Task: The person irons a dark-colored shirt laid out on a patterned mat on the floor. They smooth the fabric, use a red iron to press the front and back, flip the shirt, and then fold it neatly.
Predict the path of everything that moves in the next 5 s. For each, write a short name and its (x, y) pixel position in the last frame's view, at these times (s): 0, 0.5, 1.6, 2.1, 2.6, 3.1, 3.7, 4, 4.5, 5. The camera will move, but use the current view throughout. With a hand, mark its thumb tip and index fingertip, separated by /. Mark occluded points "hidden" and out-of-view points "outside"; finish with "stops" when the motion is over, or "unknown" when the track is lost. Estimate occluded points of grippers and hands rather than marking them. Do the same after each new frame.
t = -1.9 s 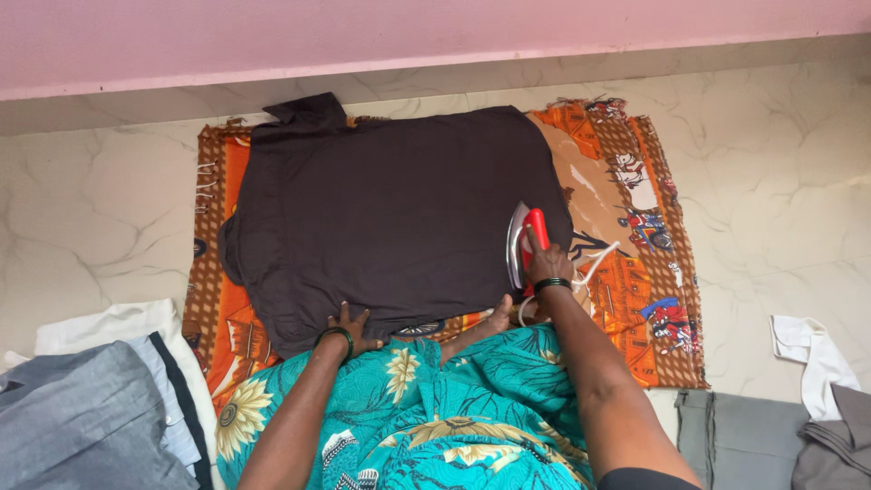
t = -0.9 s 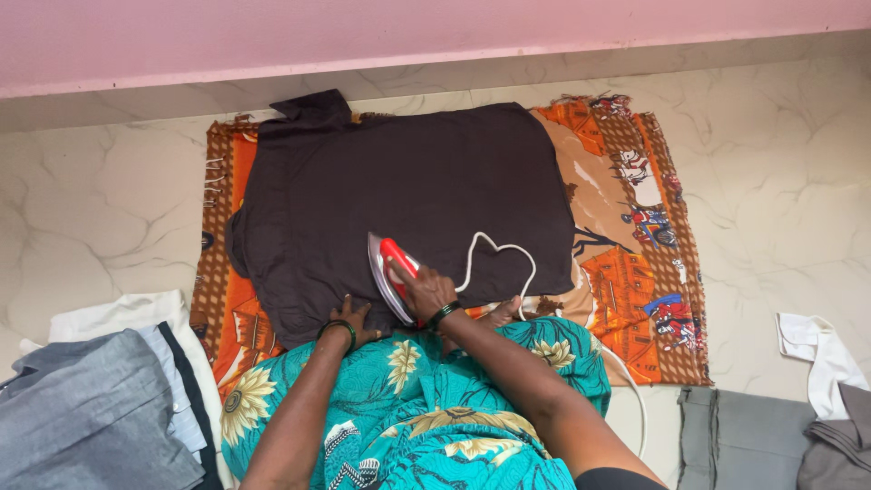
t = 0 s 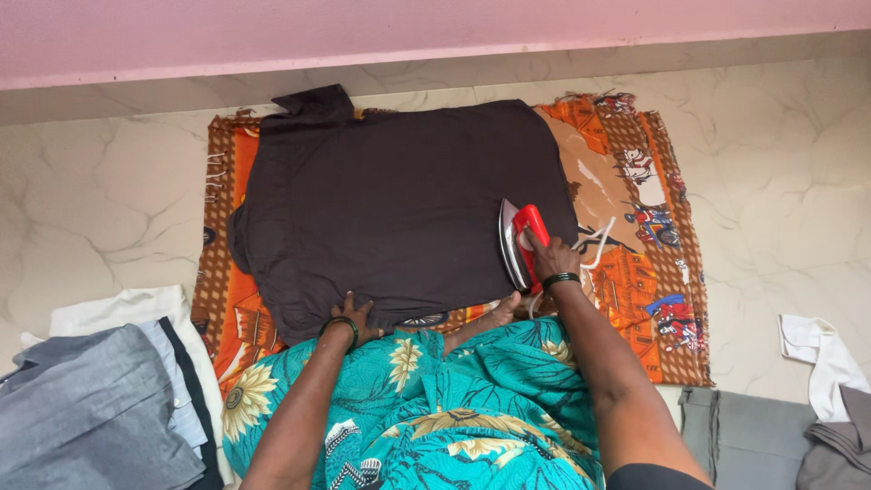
red iron: (524, 245) (510, 236) (518, 206) (556, 207) (584, 259) (659, 346) (671, 344) stops
left hand: (383, 335)/(371, 301) (373, 306)/(364, 287) (376, 315)/(361, 289) (375, 316)/(361, 287) (375, 313)/(361, 284) (345, 291)/(320, 270) (318, 321)/(293, 321) (301, 308)/(285, 311) (275, 286)/(279, 287) (280, 282)/(278, 281)
right hand: (541, 252)/(528, 226) (511, 245)/(513, 211) (526, 202)/(520, 174) (565, 201)/(570, 173) (597, 262)/(601, 229) (663, 355)/(683, 322) (565, 278)/(579, 265) (554, 292)/(578, 292) (546, 313)/(561, 257) (558, 276)/(555, 269)

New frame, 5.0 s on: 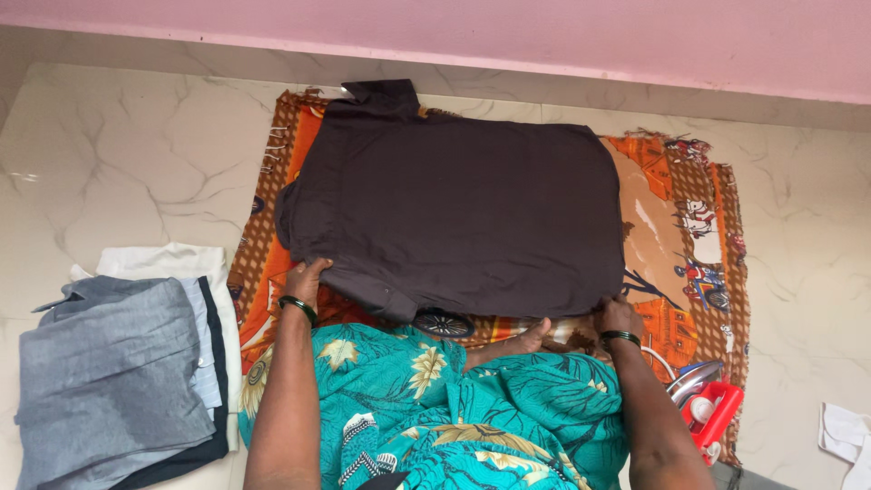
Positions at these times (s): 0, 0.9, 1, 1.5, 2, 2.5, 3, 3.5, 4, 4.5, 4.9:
dark brown shirt: (455, 215) (444, 197) (445, 200) (445, 191) (443, 185) (439, 187) (444, 190) (447, 192) (444, 188) (442, 188) (448, 199)
left hand: (330, 259)/(327, 258) (320, 198)/(323, 210) (320, 200)/(324, 211) (336, 215)/(339, 220) (351, 219)/(349, 220) (327, 204)/(345, 218) (343, 222)/(352, 230) (353, 232)/(362, 230) (361, 238)/(364, 241) (339, 225)/(337, 231) (330, 231)/(336, 235)
right hand: (601, 309)/(598, 302) (601, 229)/(603, 226) (601, 226)/(605, 226) (511, 233)/(515, 228) (371, 270)/(382, 215) (408, 211)/(391, 201) (444, 237)/(453, 224) (439, 219)/(453, 189) (425, 245)/(454, 210) (447, 242)/(461, 214) (397, 249)/(406, 218)

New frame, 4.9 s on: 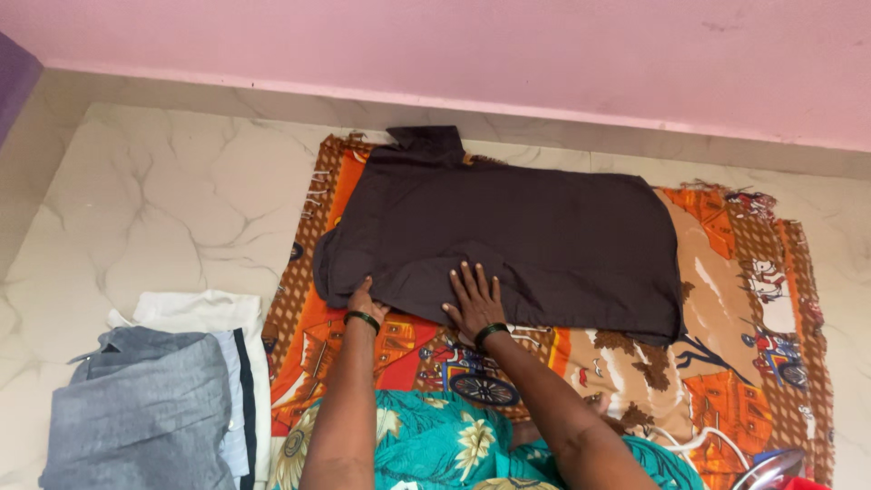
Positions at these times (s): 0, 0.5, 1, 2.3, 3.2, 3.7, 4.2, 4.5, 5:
dark brown shirt: (501, 249) (498, 251) (497, 250) (491, 260) (489, 266) (490, 264) (497, 266) (501, 264) (497, 273)
left hand: (369, 276)/(374, 278) (363, 277)/(366, 283) (355, 271)/(342, 303) (444, 242)/(437, 232) (438, 240)/(455, 215) (449, 230)/(462, 215) (396, 262)/(405, 250) (383, 265)/(384, 251) (370, 253)/(368, 243)
right hand: (445, 304)/(456, 270) (551, 305)/(576, 280) (617, 302)/(651, 288) (620, 303)/(651, 290) (622, 311)/(654, 297) (623, 310)/(654, 297) (625, 306)/(650, 296) (607, 270)/(635, 255) (590, 215)/(621, 227)

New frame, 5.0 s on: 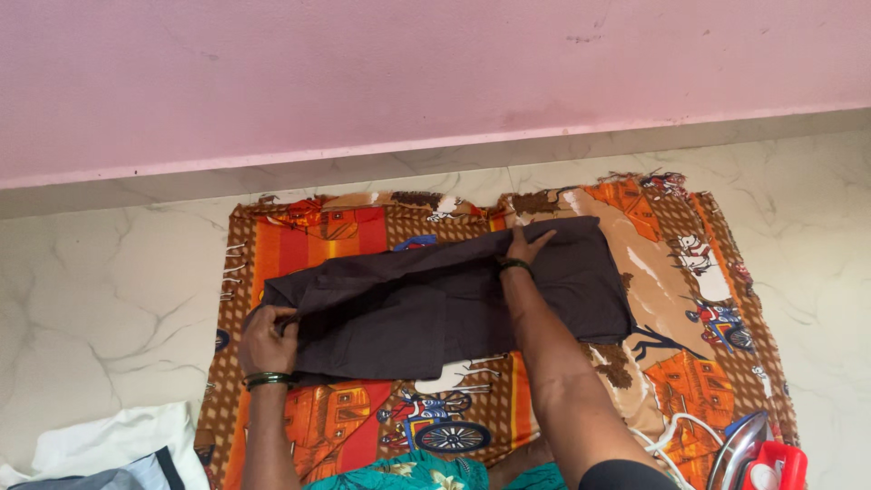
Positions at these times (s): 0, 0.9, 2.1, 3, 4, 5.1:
left hand: (295, 324)/(290, 313) (303, 374)/(298, 368) (291, 302)/(252, 280) (308, 305)/(305, 293) (356, 321)/(339, 296) (430, 355)/(423, 323)
right hand: (514, 225)/(548, 229) (581, 278)/(596, 266) (385, 263)/(388, 263) (417, 312)/(426, 286) (363, 317)/(379, 281) (606, 250)/(622, 232)

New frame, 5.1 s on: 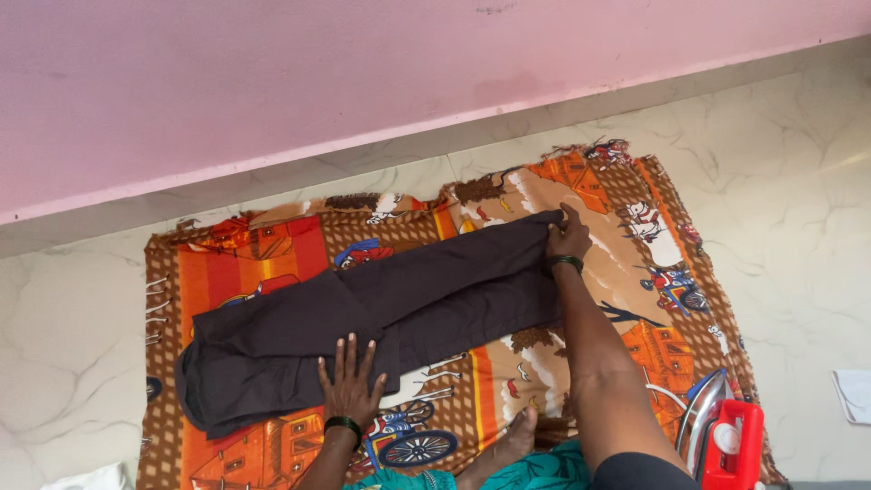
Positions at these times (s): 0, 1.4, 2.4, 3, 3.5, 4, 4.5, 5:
left hand: (383, 374)/(371, 341) (385, 368)/(372, 337) (355, 428)/(344, 404) (360, 431)/(348, 409) (361, 430)/(346, 410) (360, 428)/(346, 406) (360, 430)/(347, 408) (336, 402)/(332, 387)
right hand: (550, 229)/(563, 208) (570, 269)/(595, 257) (502, 299)/(511, 308) (569, 276)/(572, 279) (587, 273)/(593, 269) (582, 292)/(585, 289) (584, 280)/(581, 291) (535, 258)/(542, 253)

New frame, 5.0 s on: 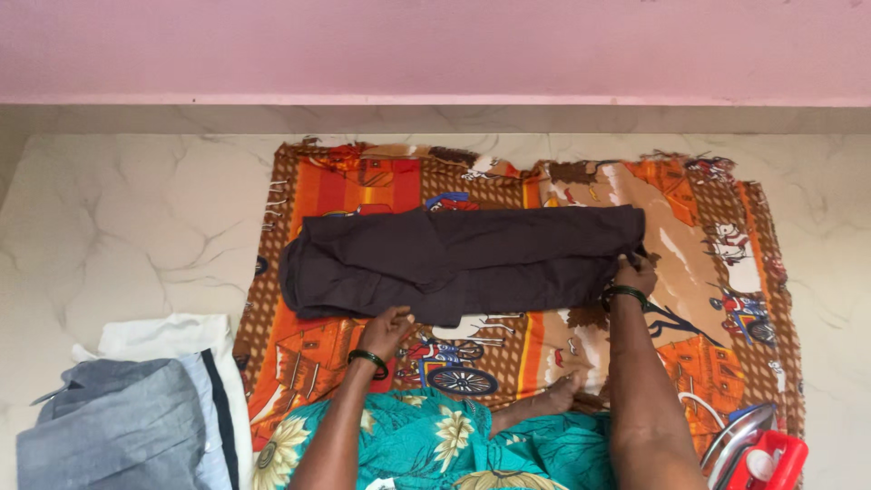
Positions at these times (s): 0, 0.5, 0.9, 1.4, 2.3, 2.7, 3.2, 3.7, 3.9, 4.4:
dark brown shirt: (463, 264) (409, 245) (389, 250) (385, 253) (384, 264) (377, 257) (374, 262) (372, 259) (374, 256) (403, 250)
left hand: (410, 320)/(406, 310) (365, 279)/(371, 277) (329, 281)/(333, 283) (341, 275)/(324, 278) (359, 280)/(351, 271) (328, 289)/(312, 293) (306, 290)/(305, 292) (300, 295)/(287, 303) (301, 293)/(278, 312) (294, 301)/(280, 314)
right hand: (620, 252)/(628, 249) (453, 226)/(456, 216) (358, 294)/(356, 272) (445, 249)/(452, 227) (401, 224)/(403, 211) (375, 211)/(368, 205) (352, 223)/(356, 215) (439, 207)/(444, 192) (460, 250)/(476, 239) (479, 247)/(497, 222)

